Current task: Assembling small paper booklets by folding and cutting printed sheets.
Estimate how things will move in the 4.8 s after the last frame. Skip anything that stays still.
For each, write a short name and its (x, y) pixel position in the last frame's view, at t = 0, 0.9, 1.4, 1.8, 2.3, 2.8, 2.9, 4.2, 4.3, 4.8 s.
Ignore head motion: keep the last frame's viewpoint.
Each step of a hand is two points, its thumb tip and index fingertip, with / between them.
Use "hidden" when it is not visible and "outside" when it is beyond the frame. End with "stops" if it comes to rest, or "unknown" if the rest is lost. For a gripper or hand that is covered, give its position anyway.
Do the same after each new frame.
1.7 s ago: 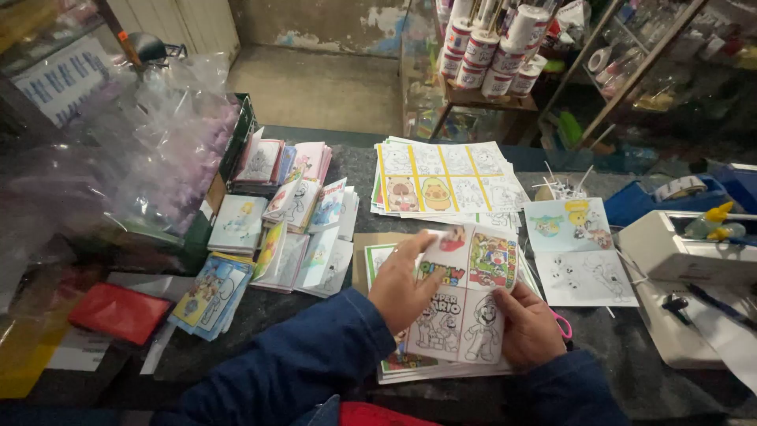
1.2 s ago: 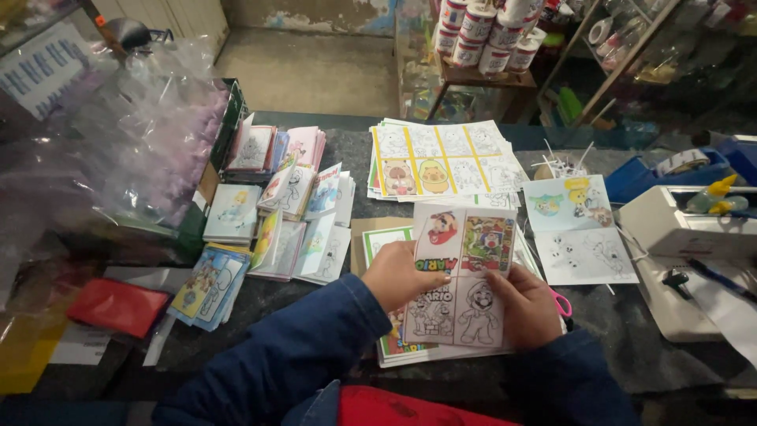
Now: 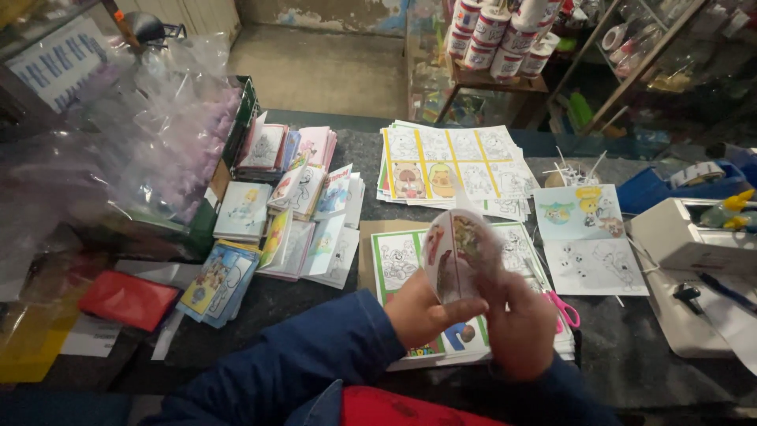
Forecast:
folded Super Mario coloring sheet: (461, 254) (444, 230) (440, 227) (448, 232) (444, 231) (447, 231) (448, 231) (445, 227) (446, 223) (414, 231)
left hand: (479, 312)/(483, 295) (443, 260)/(461, 253) (438, 243)/(455, 239) (455, 274)/(465, 244) (452, 278)/(466, 249) (448, 273)/(462, 252) (450, 274)/(464, 252) (444, 267)/(458, 246) (438, 274)/(457, 252) (407, 293)/(413, 288)
right hand: (486, 283)/(488, 280) (474, 297)/(476, 266) (458, 298)/(456, 263) (447, 292)/(455, 257) (448, 295)/(456, 259) (447, 295)/(456, 258) (447, 297)/(455, 259) (438, 297)/(453, 258) (434, 298)/(443, 261) (423, 320)/(449, 257)

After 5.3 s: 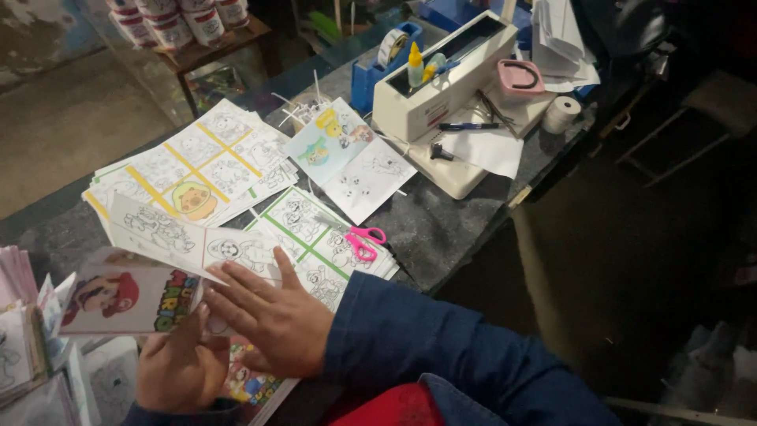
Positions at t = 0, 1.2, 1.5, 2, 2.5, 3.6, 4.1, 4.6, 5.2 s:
folded Super Mario coloring sheet: (177, 275) (202, 263) (191, 260) (183, 259) (192, 254) (208, 250) (206, 259) (208, 272) (221, 274)
left hand: (198, 315)/(204, 293) (218, 317)/(226, 285) (196, 304)/(190, 263) (199, 304)/(202, 275) (191, 297)/(182, 255) (207, 313)/(205, 285) unknown
right hand: (246, 360)/(211, 293) (272, 283)/(259, 270) (269, 278)/(265, 276) (265, 281)/(261, 279) (265, 280)/(265, 283) (278, 256)/(270, 253) (275, 262)/(269, 257) (275, 267)/(274, 264) (282, 262)/(283, 261)

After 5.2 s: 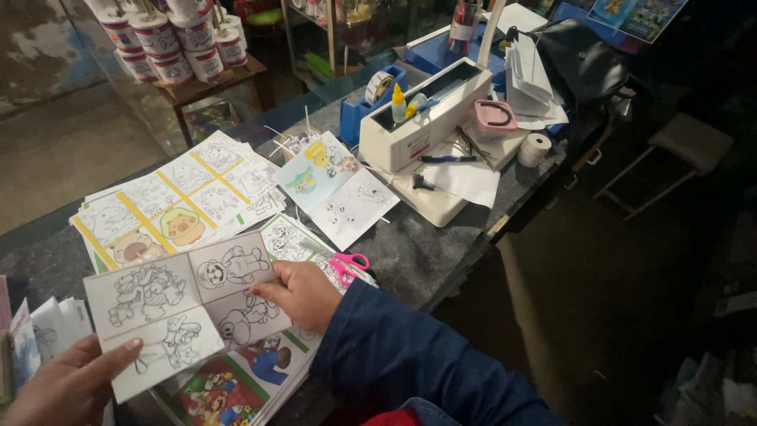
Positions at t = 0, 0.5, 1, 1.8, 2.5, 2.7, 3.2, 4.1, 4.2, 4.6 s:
folded Super Mario coloring sheet: (195, 308) (202, 309) (217, 314) (204, 333) (206, 333) (207, 334) (203, 334) (200, 336) stops
left hand: (132, 337)/(139, 333) (159, 344)/(151, 335) (172, 343)/(111, 306) (219, 379)/(189, 336) (217, 381)/(197, 338) (213, 385)/(202, 339) (251, 396)/(216, 348) (243, 393)/(186, 345) (246, 393)/(185, 344) (246, 393)/(199, 344)
right hand: (256, 292)/(257, 291) (260, 286)/(275, 289) (263, 297)/(278, 263) (241, 317)/(251, 285) (243, 317)/(251, 289) (242, 318)/(250, 290) (241, 318)/(250, 290) (239, 318)/(248, 291) (238, 318)/(247, 291) (236, 325)/(241, 293)

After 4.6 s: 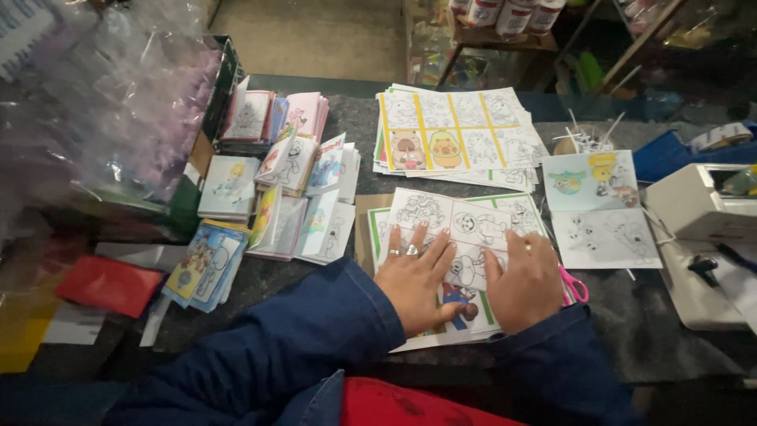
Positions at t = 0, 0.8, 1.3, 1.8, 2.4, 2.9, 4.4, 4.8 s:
left hand: (460, 309)/(450, 244) (454, 309)/(443, 238) (449, 314)/(413, 228) (439, 313)/(395, 230) (406, 309)/(379, 253) (412, 290)/(419, 239) (441, 295)/(444, 255) (445, 286)/(445, 263)
right hand: (484, 253)/(505, 232) (445, 279)/(455, 239) (450, 283)/(478, 243) (459, 291)/(508, 258) (465, 292)/(512, 255) (475, 290)/(488, 251) (491, 301)/(499, 264) (521, 325)/(532, 289)

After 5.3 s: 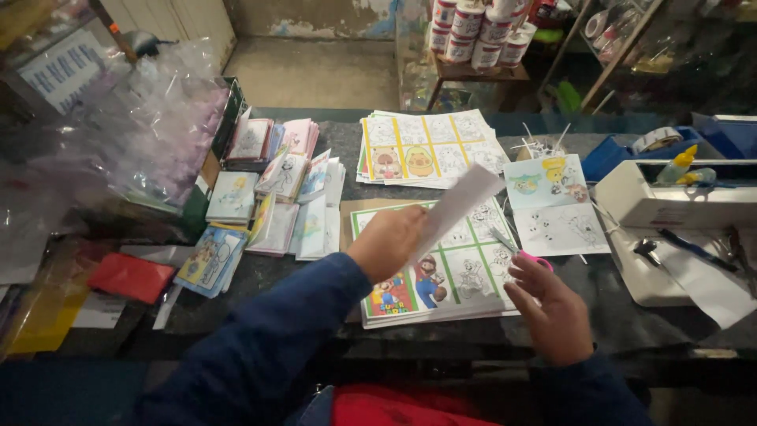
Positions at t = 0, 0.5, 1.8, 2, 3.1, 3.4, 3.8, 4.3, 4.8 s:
folded Super Mario coloring sheet: (450, 213) (475, 258) (453, 226) (461, 227) (446, 225) (457, 229) (473, 225) (478, 231) (468, 242)
left hand: (420, 232)/(424, 226) (422, 237)/(438, 238) (421, 249)/(425, 238) (429, 268)/(440, 264) (435, 269)/(448, 272) (451, 288)/(450, 275) (423, 267)/(429, 242) (403, 252)/(402, 222) (407, 252)/(398, 236)
right hand: (507, 288)/(516, 260) (509, 274)/(498, 260) (444, 296)/(448, 277) (457, 291)/(462, 270) (468, 280)/(468, 260) (471, 269)/(471, 257) (491, 259)/(486, 249) (500, 258)/(495, 243) (486, 273)/(475, 264)

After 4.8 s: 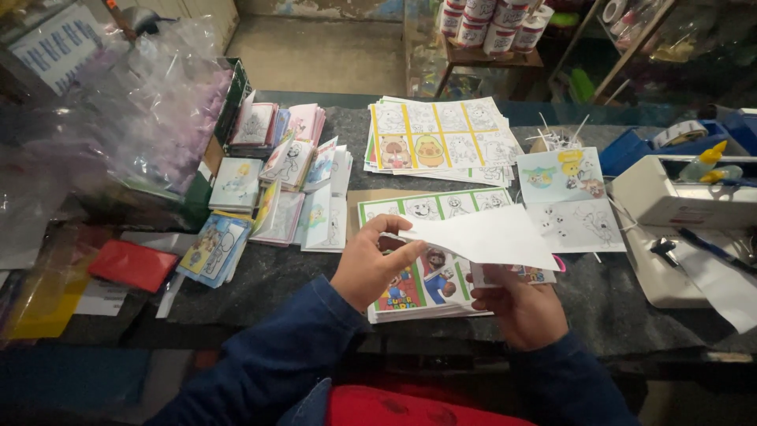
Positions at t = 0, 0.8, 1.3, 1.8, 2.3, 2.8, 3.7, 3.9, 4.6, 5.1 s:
folded Super Mario coloring sheet: (483, 239) (475, 251) (455, 268) (445, 266) (452, 257) (465, 222) (445, 257) (443, 263) (433, 266) (434, 256)
left hand: (419, 248)/(409, 231) (455, 308)/(448, 275) (425, 249)/(434, 234) (444, 320)/(426, 288) (428, 290)/(430, 281) (421, 251)/(437, 240) (408, 237)/(412, 236) (409, 249)/(411, 248) (410, 270)/(410, 268) (417, 289)/(421, 261)
right hand: (499, 271)/(488, 261) (498, 277)/(486, 268) (481, 291)/(475, 283) (497, 309)/(504, 297) (491, 286)/(481, 272) (510, 251)/(515, 232) (502, 241)/(495, 237) (494, 247)/(489, 239) (465, 272)/(463, 265) (467, 294)/(455, 268)

